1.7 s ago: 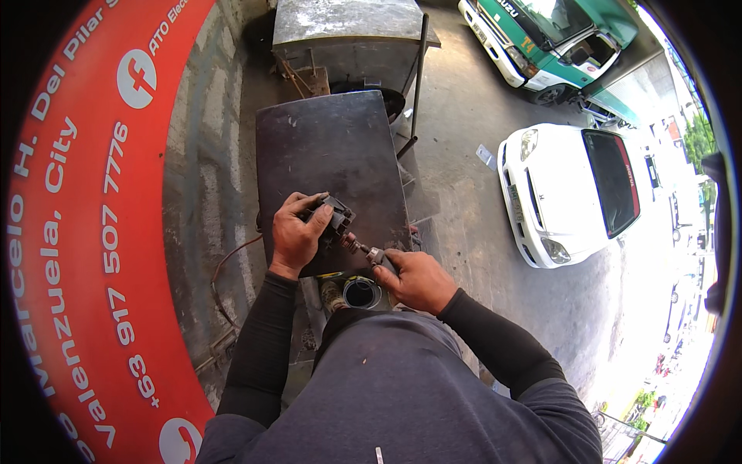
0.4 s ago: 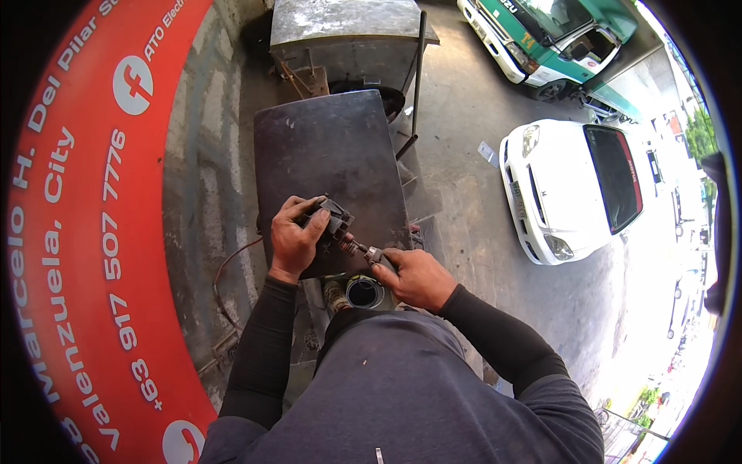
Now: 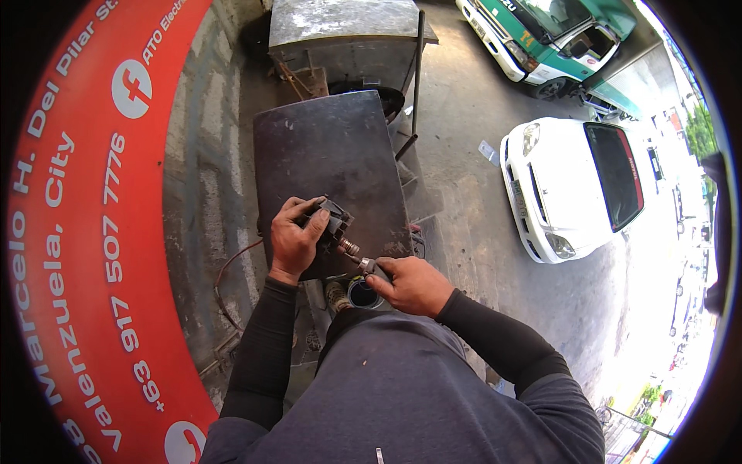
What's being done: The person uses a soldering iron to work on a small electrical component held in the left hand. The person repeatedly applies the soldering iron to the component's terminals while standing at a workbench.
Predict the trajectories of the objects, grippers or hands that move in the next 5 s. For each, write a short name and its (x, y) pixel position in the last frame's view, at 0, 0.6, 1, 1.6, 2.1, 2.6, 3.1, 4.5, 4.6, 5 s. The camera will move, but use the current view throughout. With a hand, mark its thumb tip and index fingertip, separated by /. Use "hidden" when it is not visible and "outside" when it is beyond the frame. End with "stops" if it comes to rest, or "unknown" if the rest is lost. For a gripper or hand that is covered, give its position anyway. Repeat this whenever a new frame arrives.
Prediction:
black electrical component with copper terminal: (332, 222) (332, 223) (331, 221) (331, 222) (328, 226) (323, 233) (323, 230) (323, 230) (324, 229) (336, 205)
gray rotary tool (soldering-iron-like) with reddish tip: (373, 269) (377, 263) (378, 267) (376, 266) (377, 265) (376, 269) (372, 272) (374, 273) (378, 268) (402, 257)
left hand: (325, 210)/(322, 198) (324, 211)/(321, 200) (324, 211)/(322, 198) (324, 213)/(320, 199) (317, 219)/(316, 203) (314, 232)/(311, 209) (315, 230)/(312, 208) (315, 227)/(313, 206) (315, 226)/(313, 205) (322, 189)/(323, 181)
right hand: (368, 276)/(380, 274) (372, 271)/(384, 272) (373, 274)/(385, 274) (371, 275)/(381, 274) (374, 274)/(381, 271) (371, 276)/(381, 277) (366, 280)/(378, 280) (369, 281)/(377, 279) (373, 276)/(382, 275) (398, 264)/(399, 263)

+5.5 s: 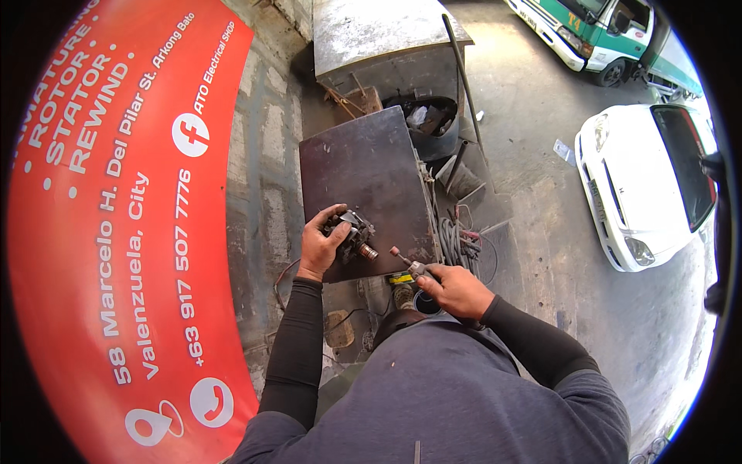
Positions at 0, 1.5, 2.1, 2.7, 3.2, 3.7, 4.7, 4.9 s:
black electrical component with copper terminal: (351, 233) (370, 231) stops
gray rotary tool (soldering-iron-like) with reddish tip: (421, 273) (408, 276) (404, 279) (407, 274) (405, 279) (410, 272) stops
left hand: (346, 222)/(344, 206) (371, 226)/(367, 205) stops
right hand: (418, 277)/(425, 279) (400, 279)/(421, 289) (394, 284)/(418, 292) (397, 280)/(418, 288) (394, 282)/(417, 290) (398, 279)/(420, 288) stops

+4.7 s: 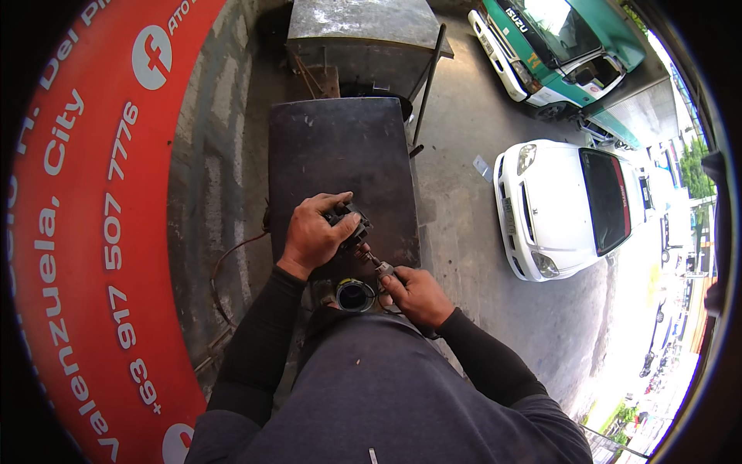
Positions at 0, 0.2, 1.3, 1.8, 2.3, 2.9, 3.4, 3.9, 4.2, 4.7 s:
black electrical component with copper terminal: (350, 224) (350, 223) (349, 223) (351, 222) (348, 224) (346, 224) (346, 223) (345, 224) (344, 224) (334, 235)
left hand: (355, 217)/(347, 195) (354, 216)/(346, 194) (355, 217)/(349, 196) (355, 215)/(348, 194) (352, 216)/(346, 194) (350, 215)/(344, 192) (352, 215)/(346, 194) (352, 216)/(345, 194) (347, 220)/(344, 195) (328, 241)/(327, 207)

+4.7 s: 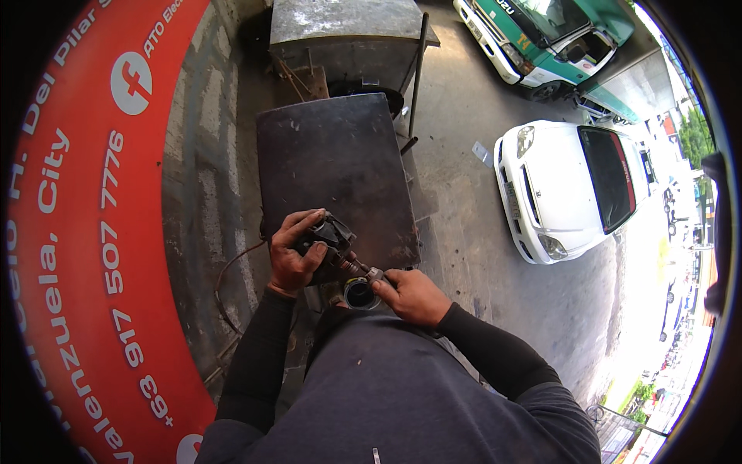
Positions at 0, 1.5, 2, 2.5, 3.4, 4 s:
black electrical component with copper terminal: (328, 238) (328, 235) (329, 235) (328, 236) (327, 236) (351, 206)
gray rotary tool (soldering-iron-like) with reddish tip: (380, 277) (380, 276) (381, 276) (380, 275) (379, 277) (407, 261)
left hand: (323, 244)/(319, 211) (323, 240)/(322, 207) (323, 240)/(322, 208) (323, 240)/(321, 208) (322, 240)/(319, 208) (342, 198)/(340, 174)
right hand: (372, 282)/(386, 291) (372, 281)/(386, 289) (370, 283)/(387, 290) (370, 281)/(384, 291) (371, 283)/(386, 292) (400, 266)/(407, 274)

